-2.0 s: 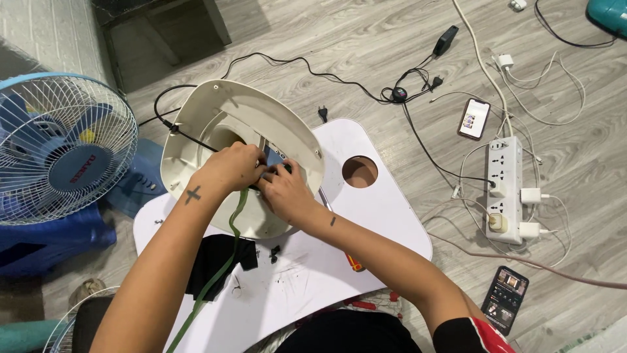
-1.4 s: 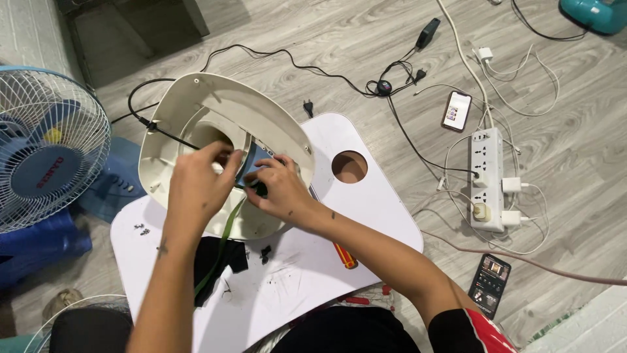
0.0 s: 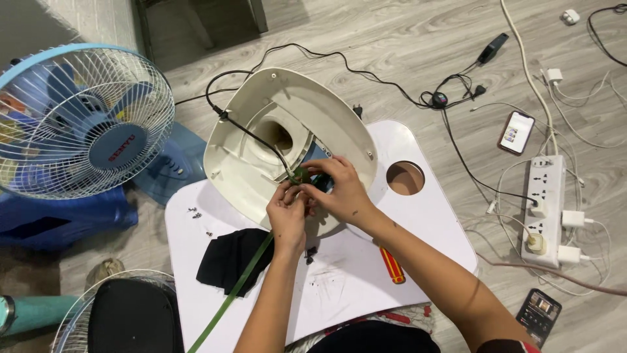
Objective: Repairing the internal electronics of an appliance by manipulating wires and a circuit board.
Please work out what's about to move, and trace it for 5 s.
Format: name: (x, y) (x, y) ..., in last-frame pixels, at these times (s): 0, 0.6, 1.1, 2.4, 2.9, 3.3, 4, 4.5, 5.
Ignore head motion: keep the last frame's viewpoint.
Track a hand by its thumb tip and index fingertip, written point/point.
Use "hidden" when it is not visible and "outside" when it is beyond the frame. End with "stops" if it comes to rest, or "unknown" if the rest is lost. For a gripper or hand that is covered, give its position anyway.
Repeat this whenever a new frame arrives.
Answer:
green tape strip: (247, 273) (259, 259) (258, 256) (293, 266) (289, 300) (271, 270) (286, 243) (291, 226) (293, 224)
left hand: (305, 190)/(299, 182) (307, 189)/(303, 182) (306, 188)/(301, 182) (291, 279)/(285, 258) outside (180, 297)/(168, 273) (302, 180)/(301, 177) stops
right hand: (301, 188)/(303, 165) (303, 184)/(303, 168) (307, 183)/(309, 169) outside/(277, 352) outside (302, 314)/(284, 310) (314, 189)/(310, 175) (310, 179)/(309, 176) (307, 175)/(311, 176)

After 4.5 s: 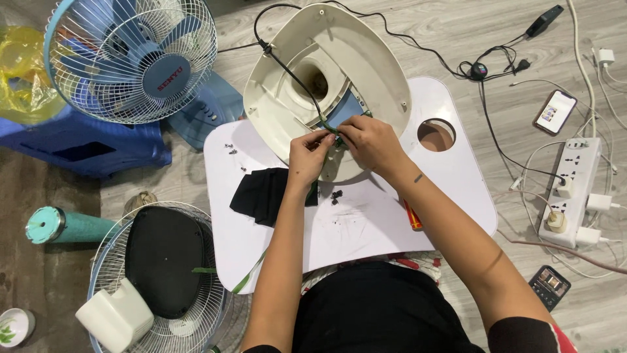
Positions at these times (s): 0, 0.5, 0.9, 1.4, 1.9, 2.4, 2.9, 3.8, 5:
green tape strip: (317, 176) (320, 175) (263, 255) (264, 254) (313, 179) (257, 270) (257, 273) (319, 177) (348, 177)
green-wrapped wire bundle: (337, 133) (336, 134) (339, 134) (339, 137) (338, 132) (337, 132) (338, 136) (348, 134) (350, 130)
left hand: (332, 137)/(332, 132) (333, 138)/(331, 135) (330, 141)/(328, 134) (332, 145)/(332, 141) (331, 134)/(331, 130) (328, 131)/(328, 125) (328, 135)/(325, 130) (332, 135)/(325, 129) (342, 209)/(346, 207)
right hand: (341, 132)/(340, 130) (338, 128)/(341, 129) (343, 136)/(342, 124) (342, 134)/(340, 131) (342, 134)/(340, 131) (344, 127)/(335, 119) (341, 128)/(338, 128) (360, 184)/(368, 178) (347, 151)/(347, 147)

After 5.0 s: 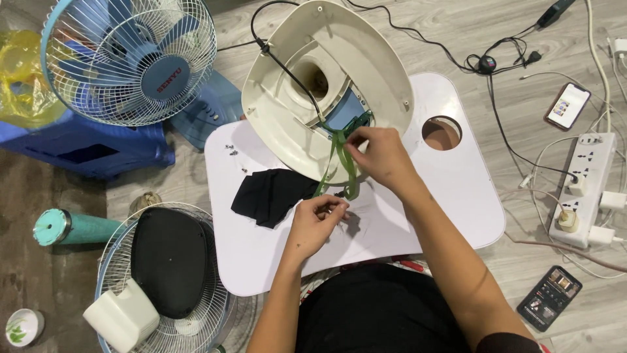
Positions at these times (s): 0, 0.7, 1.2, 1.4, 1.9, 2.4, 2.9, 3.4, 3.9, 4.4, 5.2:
green tape strip: (349, 176) (352, 216) (290, 227) (290, 227) (336, 158) (333, 159) (315, 183) (312, 183) (328, 129) (326, 129) (338, 137)
green-wrapped wire bundle: (351, 127) (356, 127) (358, 129) (340, 140) (340, 136) stops
left hand: (343, 208)/(348, 206) (307, 264)/(319, 267) (154, 300)/(137, 280) (271, 206)/(274, 189) (336, 147)/(338, 149) (335, 151)/(335, 149) (333, 145)/(334, 142) (332, 142)/(327, 135) (327, 135)/(326, 132) (327, 135)/(324, 131) (329, 138)/(322, 136)
right hand: (349, 148)/(349, 144) (363, 264)/(356, 257) (369, 154)/(361, 137) (347, 149)/(341, 130) (346, 135)/(344, 133) (342, 136)/(341, 134) (346, 136)/(341, 135) (344, 135)/(341, 134) (346, 134)/(336, 127) (345, 126)/(335, 128) (343, 132)/(342, 120)

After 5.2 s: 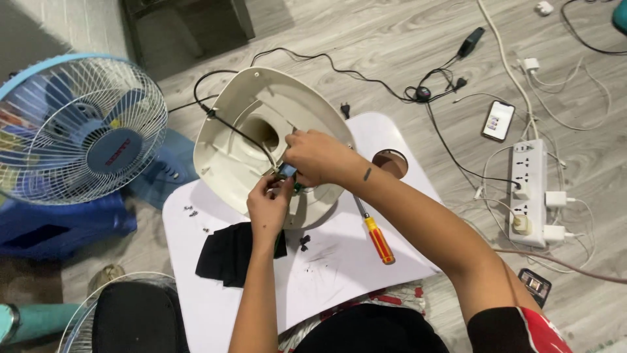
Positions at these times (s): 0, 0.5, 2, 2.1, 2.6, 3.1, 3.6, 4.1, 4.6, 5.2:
green tape strip: (293, 184) (281, 258) (288, 265) (288, 262) (276, 260) (280, 283) (270, 271) (269, 260) (276, 247) (268, 254)
left hand: (289, 182)/(283, 180) (289, 182)/(282, 180) (298, 238)/(297, 237) (296, 250)/(298, 248) (257, 339)/(265, 331) outside outside (283, 194)/(291, 178) (280, 190)/(285, 187) (295, 207)/(294, 205)
right hand: (302, 173)/(300, 162) (305, 202)/(322, 193) outside outside (316, 313)/(292, 301) (326, 244)/(314, 232) (301, 210)/(303, 197) (301, 196)/(303, 198) (301, 199)/(299, 202) (297, 195)/(291, 179)

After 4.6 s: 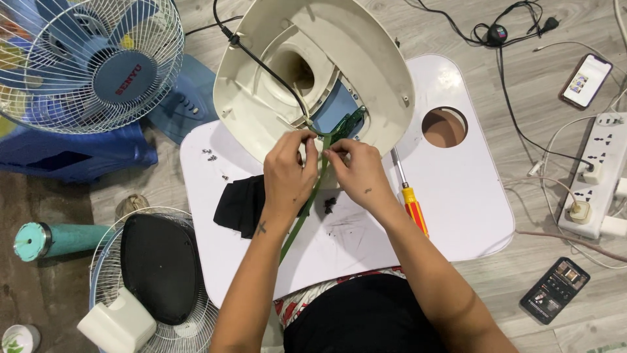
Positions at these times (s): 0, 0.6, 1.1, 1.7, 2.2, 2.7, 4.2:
green tape strip: (304, 214) (297, 218) (294, 225) (316, 163) (317, 160) (311, 206) (266, 235)
green-wrapped wire bundle: (344, 127) (328, 132) (317, 134) (318, 132) (326, 127) (342, 113) (342, 113)
left hand: (310, 140)/(317, 138) (325, 160)/(324, 157) (320, 168)/(322, 165) (319, 169)/(322, 170) (324, 168)/(324, 164) (324, 176)/(330, 177) (248, 185)/(259, 174)
right hand: (333, 152)/(330, 154) (329, 147)/(324, 127) (320, 161)/(318, 146) (319, 162)/(316, 141) (326, 139)/(331, 124) (312, 166)/(319, 174) (330, 156)/(335, 168)

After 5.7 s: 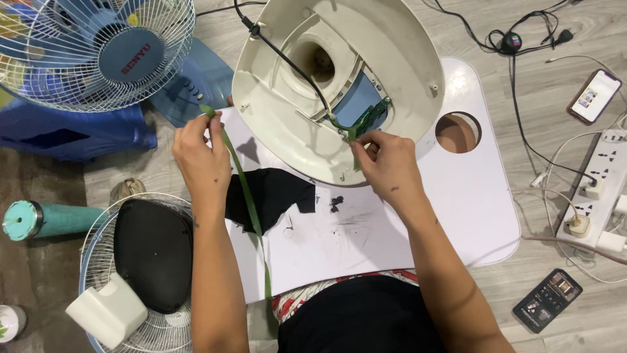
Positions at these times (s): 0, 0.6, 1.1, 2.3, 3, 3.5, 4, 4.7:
green tape strip: (249, 201) (243, 214) (238, 199) stops
green-wrapped wire bundle: (366, 120) (366, 120) (366, 121) (367, 120) (368, 121) (361, 127) stops
left hand: (218, 117)/(221, 119) (232, 125)/(219, 110) (340, 143)/(355, 117) (332, 137)/(348, 130) (351, 138)/(347, 133) (341, 134)/(346, 121) (333, 131)/(344, 116) (337, 139)/(355, 115)
right hand: (357, 147)/(358, 148) (351, 148)/(354, 142) (358, 149)/(358, 153) (361, 155)/(360, 157) (365, 153)/(365, 156) (367, 140)/(363, 124) (362, 135)/(362, 127) (365, 138)/(359, 123)

